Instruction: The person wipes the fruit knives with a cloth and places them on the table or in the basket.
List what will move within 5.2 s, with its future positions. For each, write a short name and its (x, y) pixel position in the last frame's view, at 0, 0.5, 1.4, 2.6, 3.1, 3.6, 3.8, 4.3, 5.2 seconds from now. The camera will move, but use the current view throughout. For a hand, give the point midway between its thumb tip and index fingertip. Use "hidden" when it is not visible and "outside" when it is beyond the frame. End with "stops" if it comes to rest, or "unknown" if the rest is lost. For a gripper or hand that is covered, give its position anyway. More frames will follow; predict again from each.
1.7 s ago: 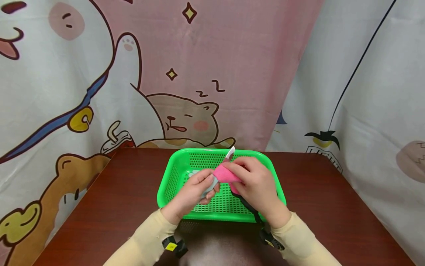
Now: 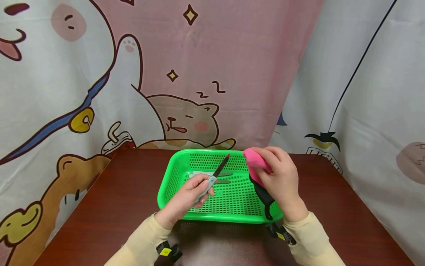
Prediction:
fruit knife with pale blue handle: (212, 180) (205, 173) (205, 158) (215, 166) (213, 165) (212, 163) (213, 162) (214, 167) (216, 165)
pink and black cloth: (258, 175) (260, 176) (250, 176) (244, 171) (253, 169) (243, 175) (232, 178) (233, 178) (253, 171)
left hand: (218, 184) (212, 174) (206, 162) (218, 168) (215, 168) (215, 165) (216, 165) stops
right hand: (258, 157) (260, 158) (252, 161) (246, 154) (256, 150) (244, 160) (233, 165) (232, 164) (257, 151)

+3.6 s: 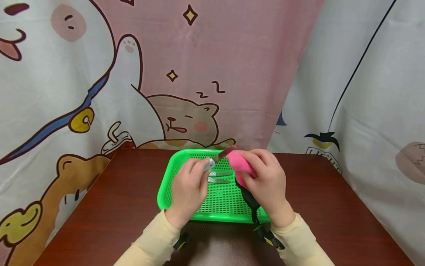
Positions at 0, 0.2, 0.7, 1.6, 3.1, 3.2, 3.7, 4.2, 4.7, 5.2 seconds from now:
pink and black cloth: (243, 175) (232, 178) (233, 178) (253, 171) (231, 178) (232, 177) (250, 173) (273, 171) (298, 171) (307, 177)
right hand: (244, 159) (232, 165) (232, 164) (257, 151) (231, 165) (233, 163) (251, 155) (278, 151) (306, 154) (316, 160)

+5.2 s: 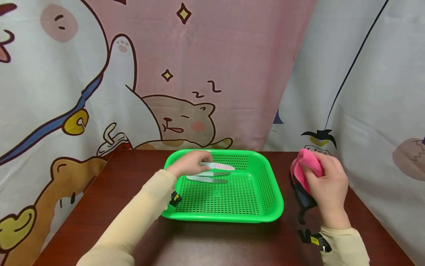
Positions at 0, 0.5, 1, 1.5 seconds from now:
fruit knife with pale blue handle: (214, 166) (214, 177) (209, 185) (207, 191)
left hand: (216, 168) (217, 180) (210, 186) (210, 189)
right hand: (312, 159) (307, 166) (302, 166) (301, 165)

